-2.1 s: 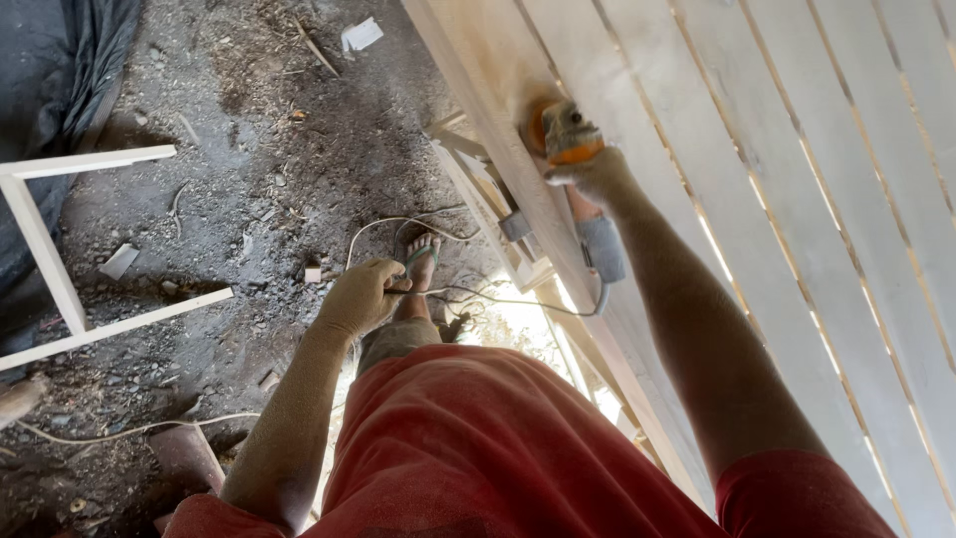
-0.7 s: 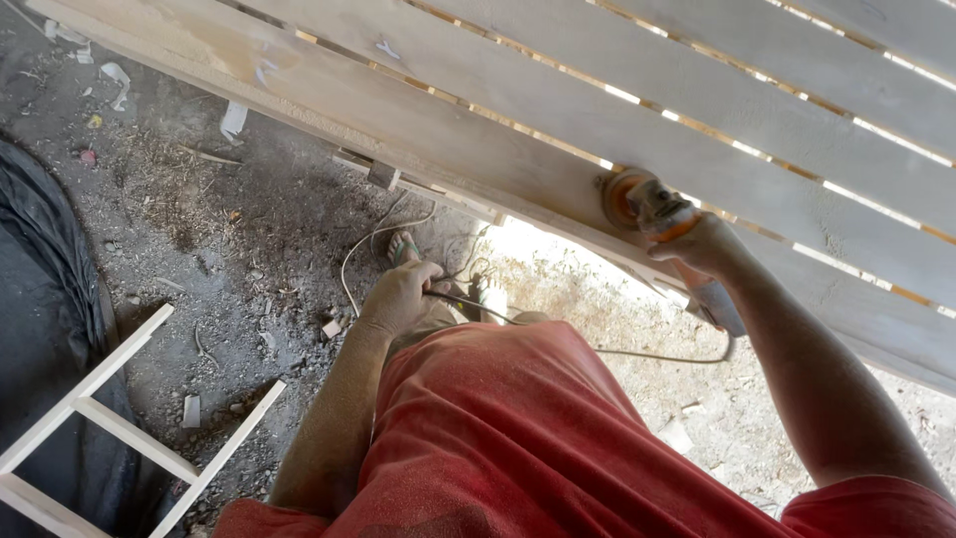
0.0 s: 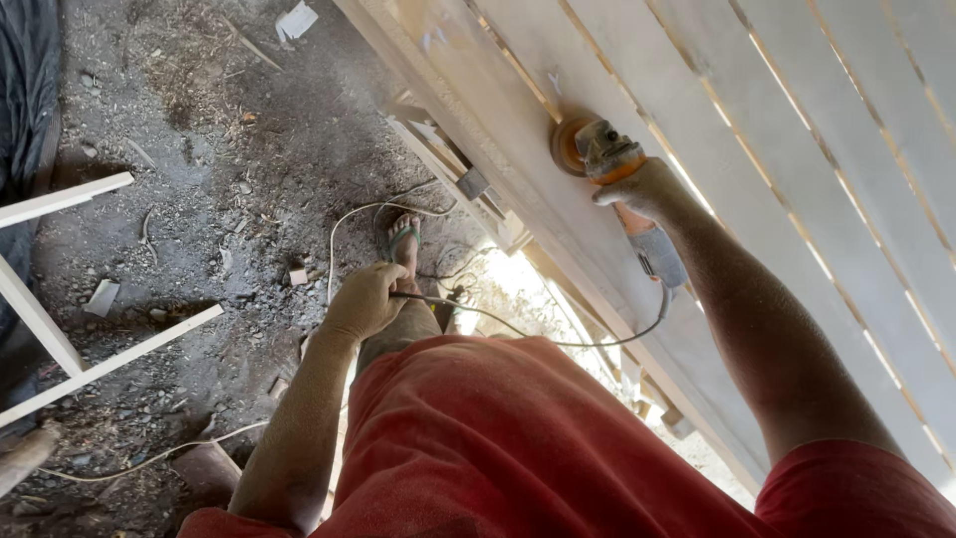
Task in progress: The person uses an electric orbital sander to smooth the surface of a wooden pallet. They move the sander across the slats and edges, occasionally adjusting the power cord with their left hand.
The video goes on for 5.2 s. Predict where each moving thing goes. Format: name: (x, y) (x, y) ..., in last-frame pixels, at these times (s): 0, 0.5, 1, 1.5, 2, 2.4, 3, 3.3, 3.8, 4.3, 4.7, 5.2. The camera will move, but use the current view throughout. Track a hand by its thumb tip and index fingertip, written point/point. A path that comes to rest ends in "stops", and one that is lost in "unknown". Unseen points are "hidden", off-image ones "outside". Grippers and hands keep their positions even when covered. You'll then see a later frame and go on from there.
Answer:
orange and grey electric sander: (621, 191) (582, 164) (680, 319) (687, 327) (609, 188) (534, 83) (562, 156) (660, 304) (644, 261) (536, 91) outside outside
sander power cord: (493, 317) (475, 289) (550, 358) (549, 370) (484, 325) (449, 273) (468, 280) (513, 342) (514, 334) (402, 255) (358, 171) (333, 139)
left hand: (410, 292)/(404, 275) (391, 293)/(379, 285) (468, 327)/(468, 308) (475, 329)/(470, 311) (401, 284)/(399, 258) (360, 263)/(357, 244) (379, 277)/(367, 265) (436, 309)/(433, 292) (430, 313)/(428, 297) (325, 229)/(321, 228) (257, 176)/(259, 173) (229, 173)/(236, 177)
right hand: (599, 206)/(612, 185) (558, 176)/(568, 157) (655, 331)/(665, 312) (663, 342)/(673, 323) (589, 211)/(604, 187) (516, 107)/(528, 84) (543, 179)/(555, 159) (639, 317)/(650, 305) (621, 278)/(630, 262) (510, 107)/(516, 91) outside outside

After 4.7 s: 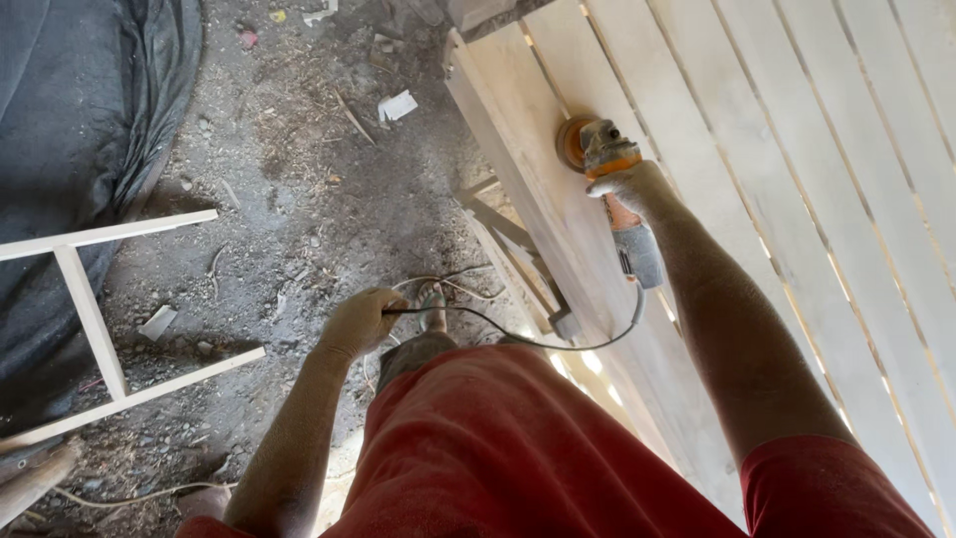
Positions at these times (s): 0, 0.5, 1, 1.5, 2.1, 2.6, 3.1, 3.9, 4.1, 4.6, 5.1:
orange and grey electric sander: (615, 191) (578, 89) (538, 75) (563, 146) (643, 326) (597, 228) (538, 102) (565, 132) (588, 191) (644, 318) (678, 371)
sander power cord: (485, 317) (470, 287) (457, 272) (464, 295) (499, 314) (484, 306) (472, 267) (476, 286) (495, 309) (529, 338) (495, 325)
left hand: (401, 309)/(400, 303) (378, 303)/(377, 300) (368, 311)/(372, 309) (354, 307)/(355, 309) (422, 289)/(421, 285) (406, 292)/(408, 289) (384, 297)/(385, 295) (397, 289)/(393, 288) (408, 294)/(409, 289) (450, 294)/(450, 292) (445, 309)/(441, 303)
right hand: (590, 190)/(602, 181) (550, 90)/(560, 77) (507, 74)/(513, 61) (539, 147)/(541, 140) (613, 329)/(625, 320) (574, 231)/(582, 222) (509, 104)/(522, 96) (539, 137)/(553, 130) (565, 192)/(575, 183) (619, 324)/(625, 313) (652, 369)/(658, 361)

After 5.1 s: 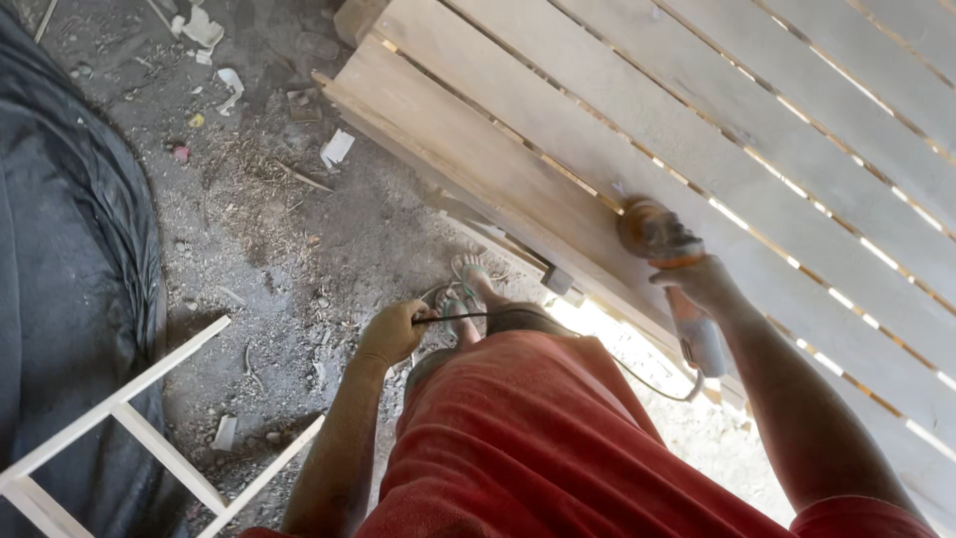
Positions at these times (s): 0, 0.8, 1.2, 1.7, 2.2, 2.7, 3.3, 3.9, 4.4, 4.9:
orange and grey electric sander: (677, 278) (471, 86) (428, 45) (413, 89) (571, 200) (694, 296) (656, 257) (853, 394) (607, 195) (412, 39)
sander power cord: (485, 314) (480, 299) (462, 290) (410, 272) (471, 320) (540, 328) (587, 299) (735, 434) (595, 296) (651, 348)
left hand: (433, 321)/(428, 317) (389, 340)/(390, 341) (371, 361)/(375, 359) (368, 369)/(373, 369) (374, 341)/(375, 339) (463, 327)/(455, 320) (536, 181)/(529, 139) (588, 201)/(578, 152) (411, 80)/(387, 33) (347, 43)/(328, 17)
right hand: (651, 288)/(656, 277) (453, 108)/(455, 88) (401, 62)/(398, 49) (391, 104)/(385, 90) (556, 215)/(559, 207) (669, 305)/(674, 289) (649, 284)/(656, 276) (840, 371)/(847, 375) (586, 197)/(610, 197) (406, 67)/(419, 55)

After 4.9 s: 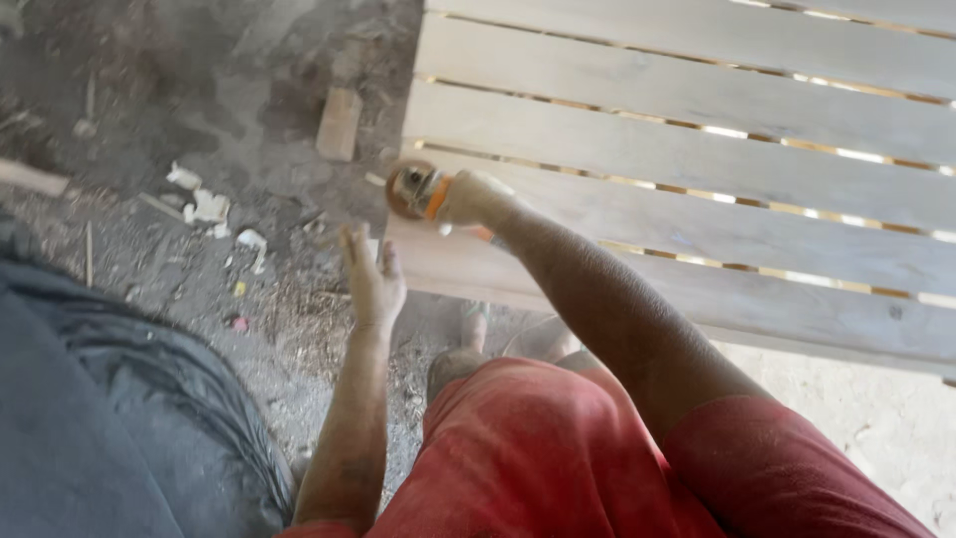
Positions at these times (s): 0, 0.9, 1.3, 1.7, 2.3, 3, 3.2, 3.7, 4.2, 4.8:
orange and grey electric sander: (436, 199) outside outside (906, 230) (564, 134) (641, 154) (782, 186) outside (936, 230) outside
sander power cord: (781, 379) (903, 414) outside (932, 360) (676, 287) (669, 293) (769, 338) outside outside outside
left hand: (389, 238)/(360, 220) (666, 213)/(633, 168) (704, 216)/(676, 172) (713, 218)/(675, 174) (527, 251)/(491, 216) (529, 241)/(508, 215) (596, 237)/(564, 202) (786, 239)/(762, 195) (771, 230)/(748, 194) (772, 235)/(743, 203)
right hand: (443, 227)/(445, 206) (939, 306)/(944, 299) outside (881, 226)/(890, 219) (548, 151)/(542, 141) (624, 169)/(616, 153) (759, 197)/(758, 173) outside (924, 240)/(934, 224) outside

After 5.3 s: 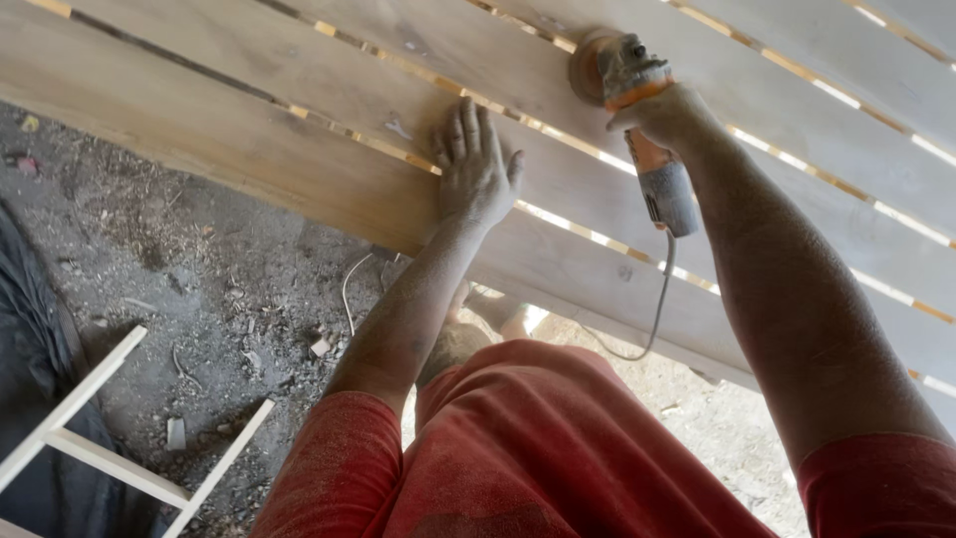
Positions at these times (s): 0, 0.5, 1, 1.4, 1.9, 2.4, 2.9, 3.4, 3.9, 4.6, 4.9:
orange and grey electric sander: (642, 126) (573, 84) (848, 248) outside outside (922, 308) outside outside outside (670, 76) (747, 114)
sander power cord: (654, 329) (612, 292) (781, 392) (891, 441) (916, 445) (901, 444) (871, 405) (904, 414) (908, 408) (702, 316) (698, 336)
left hand: (520, 156)/(478, 109) (510, 153)/(470, 109) (649, 186)/(609, 140) (731, 234)/(702, 183) (729, 230)/(705, 180) (717, 231)/(692, 185) (718, 227)/(693, 185) (717, 226)/(701, 182) (726, 220)/(702, 177) (613, 226)/(614, 175) (441, 96)/(405, 46)
right hand: (613, 132)/(641, 113) (551, 107)/(541, 84) (819, 259)/(824, 243) outside outside (901, 314)/(908, 300) (943, 261)/(946, 255) outside outside (638, 87)/(664, 69) (708, 114)/(729, 101)

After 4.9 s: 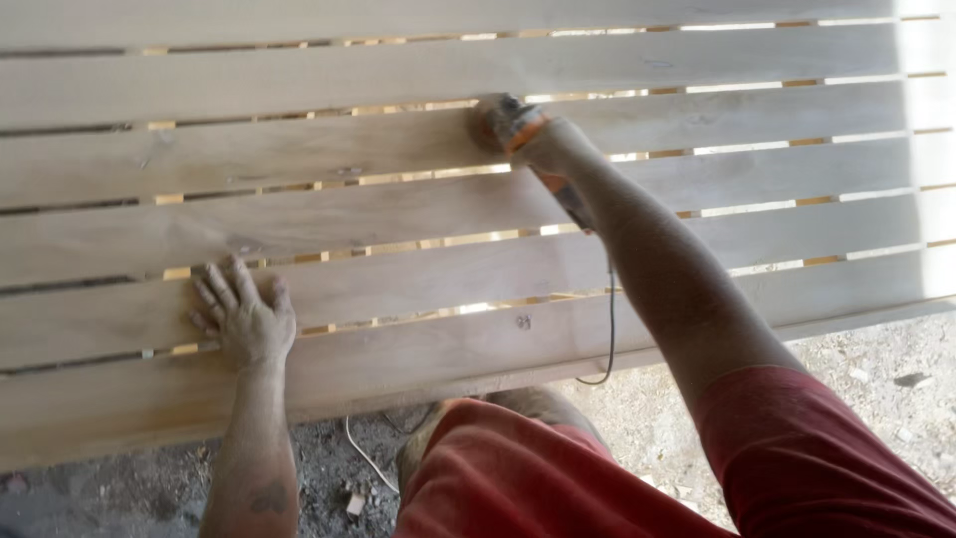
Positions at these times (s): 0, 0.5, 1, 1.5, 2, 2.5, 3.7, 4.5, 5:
orange and grey electric sander: (535, 152) (752, 159) (470, 151) (92, 157) outside (190, 171) (148, 90) (134, 107) (489, 96)
sander power cord: (611, 344) (692, 326) (563, 321) (241, 339) (135, 328) (308, 366) (296, 299) (231, 337) (465, 317)
left hand: (281, 280)/(236, 257) (278, 273)/(229, 253) (295, 283)/(252, 250) (10, 332)/outside (3, 327)/outside (13, 323)/outside (11, 319)/outside (23, 312)/outside (283, 217)/(244, 171)
right hand: (504, 170)/(518, 148) (733, 148)/(755, 142) (441, 162)/(470, 144) (69, 179)/(98, 152) outside (176, 196)/(203, 167) (120, 113)/(138, 84) (113, 128)/(146, 100) (458, 99)/(491, 71)

